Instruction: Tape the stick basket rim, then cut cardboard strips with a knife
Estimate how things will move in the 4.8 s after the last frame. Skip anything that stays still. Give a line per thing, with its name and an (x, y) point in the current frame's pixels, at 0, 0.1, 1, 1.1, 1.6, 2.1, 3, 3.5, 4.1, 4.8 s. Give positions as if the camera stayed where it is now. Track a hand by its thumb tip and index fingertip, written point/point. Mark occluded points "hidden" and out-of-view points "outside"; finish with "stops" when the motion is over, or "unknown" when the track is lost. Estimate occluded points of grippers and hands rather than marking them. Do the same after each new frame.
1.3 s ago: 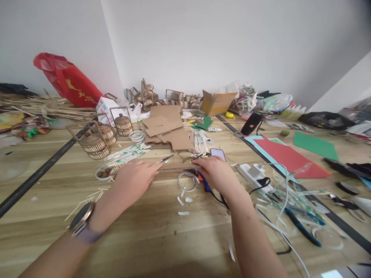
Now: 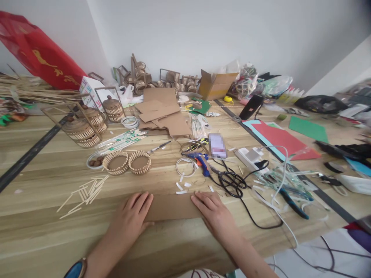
thin tape roll: (185, 167) (185, 167) (185, 167) (185, 167) (174, 179) (173, 170) (165, 164) stops
white paper scraps: (183, 188) (183, 188) (183, 188) (183, 188) (186, 174) hidden hidden hidden hidden (244, 242)
left hand: (144, 211)/(151, 197) (152, 218)/(151, 198) (144, 221)/(145, 202) (144, 220)/(146, 202) (144, 233)/(148, 211) (147, 229)/(149, 209) (146, 233)/(148, 213) stops
right hand: (204, 208)/(190, 197) (202, 210)/(190, 198) (191, 173)/(188, 172) (191, 171)/(191, 174) (177, 187)/(179, 192) (178, 180)/(178, 186) (182, 176)/(184, 163) (187, 174)/(191, 175) (175, 161)/(177, 157) (231, 209)/(230, 218)

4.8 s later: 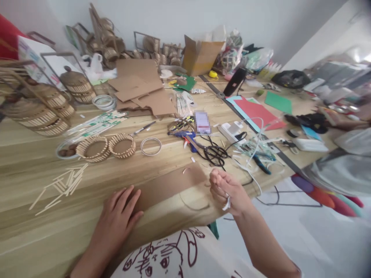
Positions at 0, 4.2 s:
rectangular cardboard piece: (139, 90) (111, 97)
left hand: (140, 210)/(140, 192) (104, 113)/(99, 110)
right hand: (216, 177)/(214, 184) (150, 193)/(157, 197)

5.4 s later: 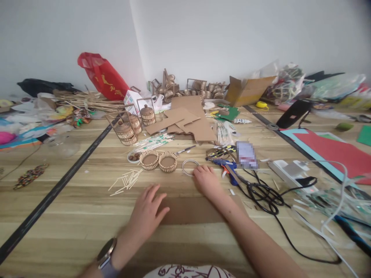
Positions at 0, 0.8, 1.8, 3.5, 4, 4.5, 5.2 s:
thin tape roll: (191, 168) (198, 172) stops
round stick basket: (150, 160) (154, 154) stops
round stick basket: (168, 161) (172, 154) stops
left hand: (163, 200)/(163, 192) (170, 162)/(167, 162) (172, 212)/(179, 202) (181, 204)/(180, 198) (180, 202)/(180, 197) (180, 203)/(181, 198) (185, 208)/(184, 199)
right hand: (196, 174)/(195, 176) (200, 182)/(198, 185) (200, 185)/(195, 177) unknown

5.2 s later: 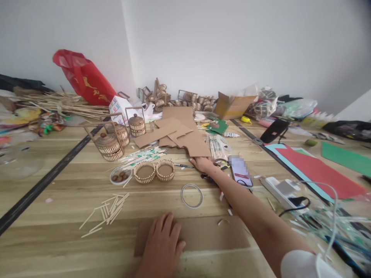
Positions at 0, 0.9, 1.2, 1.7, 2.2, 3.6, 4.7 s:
narrow cardboard strip: hidden (179, 153) (181, 155) (183, 154) (195, 162) (195, 246) (196, 239)
left hand: (181, 241)/(179, 228) (179, 239)/(179, 228) (179, 237)/(179, 227) (177, 236)/(178, 227) (177, 234)/(178, 228) (176, 254)/(176, 230) (172, 247)/(170, 228)
right hand: (191, 161)/(191, 156) (194, 160)/(195, 155) (197, 162)/(197, 157) (201, 159)/(203, 155) (225, 168)/(222, 166) (223, 220)/(222, 222) (232, 250)/(221, 224)

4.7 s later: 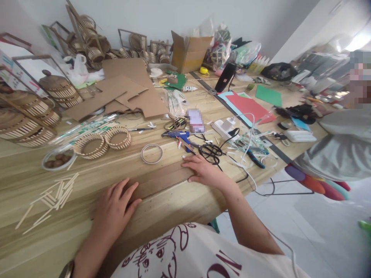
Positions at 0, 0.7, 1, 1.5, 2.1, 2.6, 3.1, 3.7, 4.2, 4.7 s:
narrow cardboard strip: (159, 184) (161, 181) (162, 181) (153, 186) (154, 189) stops
left hand: (138, 197)/(137, 185) (137, 195)/(142, 189) (138, 195)/(143, 188) (118, 203)/(123, 194) (113, 206)/(117, 196) (116, 212)/(121, 202) (116, 211)/(122, 200) (106, 214)/(115, 204) (108, 216)/(116, 207) (108, 217)/(115, 209)
right hand: (189, 179)/(180, 167) (196, 171)/(186, 164) stops

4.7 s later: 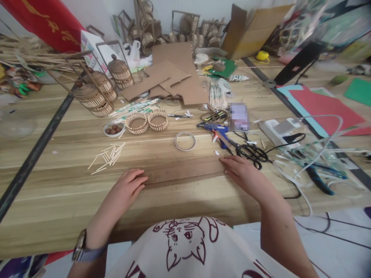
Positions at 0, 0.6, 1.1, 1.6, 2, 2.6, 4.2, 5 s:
black pen: (178, 116) (178, 116) (178, 116) (178, 116) (178, 116) (178, 116) (175, 115) (255, 164)
left hand: (142, 183)/(147, 179) (144, 184)/(148, 180) (143, 185)/(148, 180) (144, 184)/(148, 180) (143, 183)/(149, 182) (175, 173)/(183, 183) (201, 171)/(209, 175) (198, 172)/(210, 173)
right hand: (227, 168)/(217, 161) (227, 169)/(217, 161) (229, 169)/(217, 161) (229, 169)/(217, 161) (228, 169)/(217, 160) (230, 171)/(217, 160) (177, 120)/(178, 115) (229, 158)/(228, 157)

